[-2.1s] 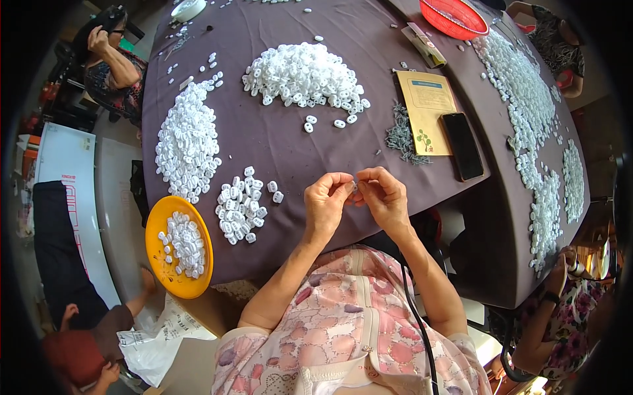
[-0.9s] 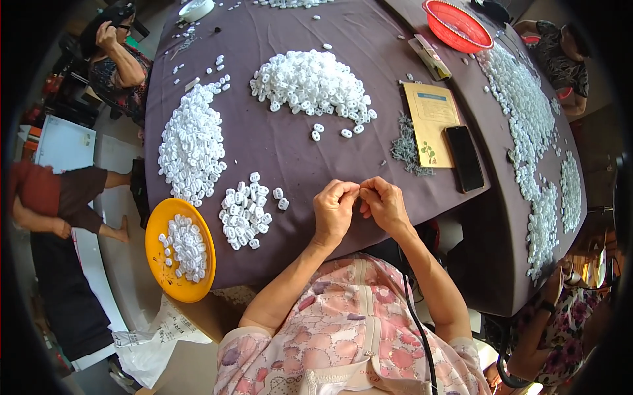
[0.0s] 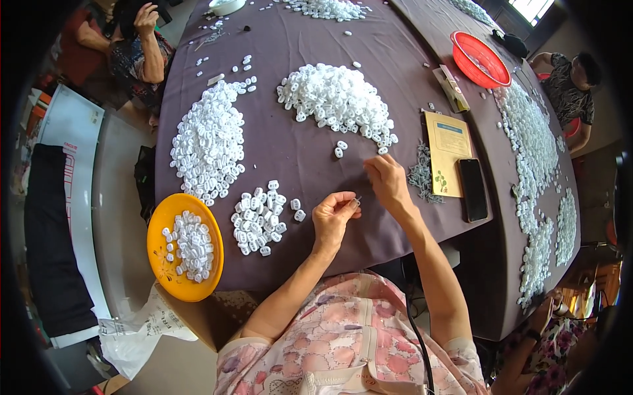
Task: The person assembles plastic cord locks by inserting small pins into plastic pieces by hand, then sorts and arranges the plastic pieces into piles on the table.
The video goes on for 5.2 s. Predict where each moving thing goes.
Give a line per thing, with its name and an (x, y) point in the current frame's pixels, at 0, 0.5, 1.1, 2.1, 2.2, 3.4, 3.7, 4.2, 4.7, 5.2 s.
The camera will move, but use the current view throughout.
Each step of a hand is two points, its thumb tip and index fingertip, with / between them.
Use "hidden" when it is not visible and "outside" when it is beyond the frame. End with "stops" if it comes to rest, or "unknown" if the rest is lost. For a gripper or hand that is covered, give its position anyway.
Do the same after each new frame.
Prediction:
white plastic cord lock piece: (367, 162) (372, 196) (367, 199) (369, 204) (369, 204) (374, 212) stops
left hand: (354, 200)/(354, 194) (360, 200)/(360, 195) (361, 201)/(361, 196) (362, 198)/(362, 194) (362, 198)/(362, 194) (367, 203)/(367, 204) stops
right hand: (369, 167)/(368, 161) (376, 196)/(373, 190) (371, 201)/(367, 194) (365, 213)/(370, 196) (365, 214)/(370, 196) (363, 216)/(372, 206) (364, 218)/(371, 208) (365, 218)/(370, 206) (370, 215)/(371, 206) (366, 220)/(369, 206)

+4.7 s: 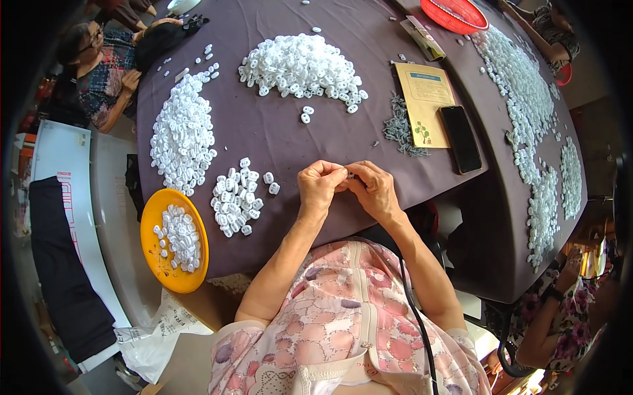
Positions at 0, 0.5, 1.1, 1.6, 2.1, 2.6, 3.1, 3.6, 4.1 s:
left hand: (343, 167)/(343, 168) (343, 169)/(343, 171) (343, 171)/(343, 173) (341, 167)/(343, 171) (340, 164)/(343, 166) (330, 172)/(330, 172) (243, 217)/(239, 218) (239, 189)/(219, 181) (220, 175)/(216, 169)
right hand: (349, 179)/(349, 169) (346, 184)/(346, 168) (348, 181)/(350, 172) (347, 181)/(347, 166) (350, 181)/(349, 165) (354, 184)/(352, 167) (293, 204)/(260, 152) (263, 199)/(224, 176) (233, 186)/(223, 178)

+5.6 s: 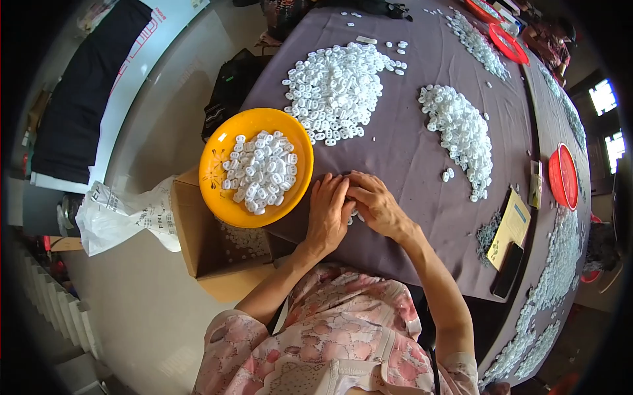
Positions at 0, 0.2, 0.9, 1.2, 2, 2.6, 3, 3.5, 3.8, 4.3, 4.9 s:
small pile of assembled white cord locks: (352, 212) (366, 200) (368, 187) (311, 173) (260, 168) hidden hidden hidden hidden hidden hidden
left hand: (349, 201)/(345, 176) (358, 204)/(351, 180) (362, 174)/(362, 162) (302, 157)/(303, 143) (257, 169)/(256, 146) (319, 198)/(329, 194) (322, 201)/(332, 196) (325, 204)/(325, 204) (322, 201)/(329, 195) (364, 168)/(340, 134) (362, 141)/(355, 113)
right hand: (354, 205)/(344, 188) (383, 223)/(380, 177) (359, 178)/(357, 168) (306, 166)/(304, 147) (341, 183)/(341, 167) (358, 214)/(362, 206) (338, 162)/(345, 169) (261, 165)/(256, 162) (321, 181)/(314, 173) (425, 237)/(421, 230) (438, 250)/(437, 242)

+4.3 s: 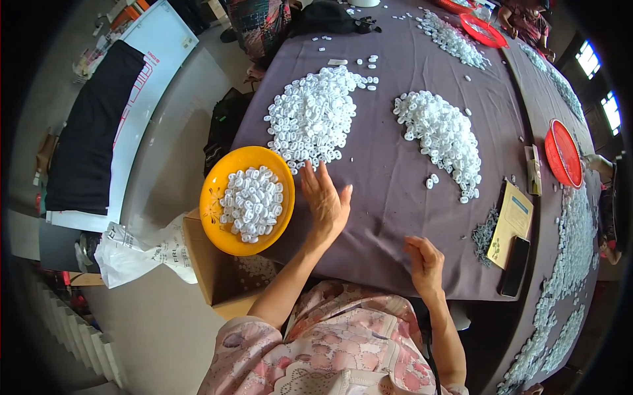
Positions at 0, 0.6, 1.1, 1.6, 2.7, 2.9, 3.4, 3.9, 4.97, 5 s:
batch of white plastic pieces: (450, 144) (450, 144) (450, 144) (443, 148) (422, 192) (421, 194) (424, 200) stops
pile of gray pins: (484, 235) (484, 235) (484, 235) (484, 235) (484, 235) (484, 235) (484, 235) (486, 229) (469, 240) (470, 240)
left hand: (349, 188)/(320, 160) (344, 163)/(331, 137) (411, 129)/(412, 118) (425, 124)/(419, 108) (400, 206)/(409, 187) (394, 210)/(404, 193) (394, 210)/(403, 192) (388, 207)/(396, 191) stops
right hand: (415, 246)/(409, 240) (432, 258)/(429, 250) (435, 248)/(435, 240) (457, 165)/(473, 156) (415, 220)/(417, 200) (405, 226)/(408, 206) (415, 228)/(425, 207) (471, 251)/(477, 241) (455, 245)/(471, 230) (458, 246)/(474, 232)

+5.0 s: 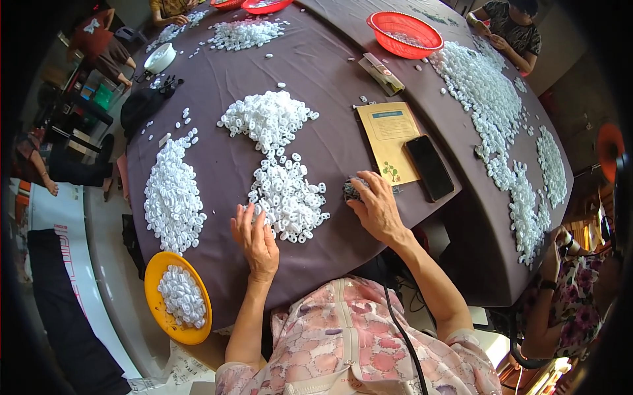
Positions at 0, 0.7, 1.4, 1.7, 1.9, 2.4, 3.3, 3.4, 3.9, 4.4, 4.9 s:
pile of gray pins: (355, 190) (374, 189) (374, 189) (374, 189) (374, 189) (375, 185) (357, 182) (356, 183) (360, 177) (357, 182) (354, 189)
yellow paper pouch: (392, 139) (392, 139) (393, 138) (394, 138) (394, 134) (395, 128) (396, 127) (395, 128) (394, 132) (392, 136) (396, 131)
left hand: (263, 225)/(260, 209) (363, 157)/(367, 139) (366, 157)/(372, 142) (368, 164)/(375, 138) (368, 163)/(375, 135) (375, 158)/(378, 157) (397, 185)/(405, 171) (398, 188)/(406, 173) (371, 198)/(374, 193) (372, 190)/(372, 183) (355, 204)/(357, 195)
right hand: (353, 202)/(354, 179) (387, 207)/(400, 190) (376, 211)/(389, 188) (377, 212)/(385, 192) (384, 205)/(388, 188) (393, 193)/(402, 166) (399, 190)/(405, 170) (399, 190)/(406, 170) (395, 188)/(398, 176) (388, 195)/(394, 180) (374, 186)/(370, 173)

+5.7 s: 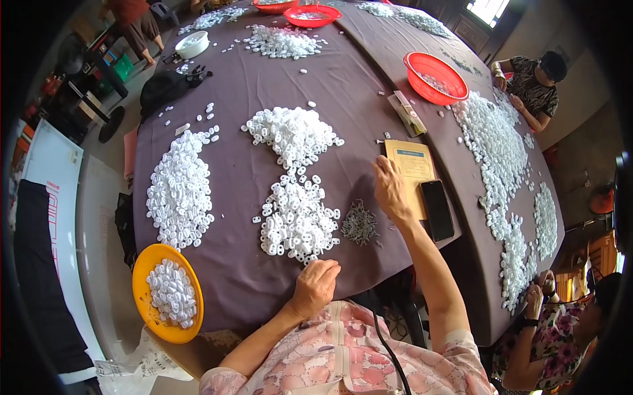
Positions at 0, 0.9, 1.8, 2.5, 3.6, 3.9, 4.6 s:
left hand: (333, 275)/(338, 268) (333, 274)/(339, 267) (334, 274)/(339, 267) (333, 273)/(339, 265) (316, 260)/(319, 257) (312, 263)/(315, 258) (296, 249)/(298, 240)
right hand: (376, 175)/(372, 166) (386, 175)/(381, 164) (387, 166)/(393, 151) (378, 173)/(370, 160) (357, 238)/(373, 216) (357, 232)/(359, 215) (360, 231)/(355, 223)

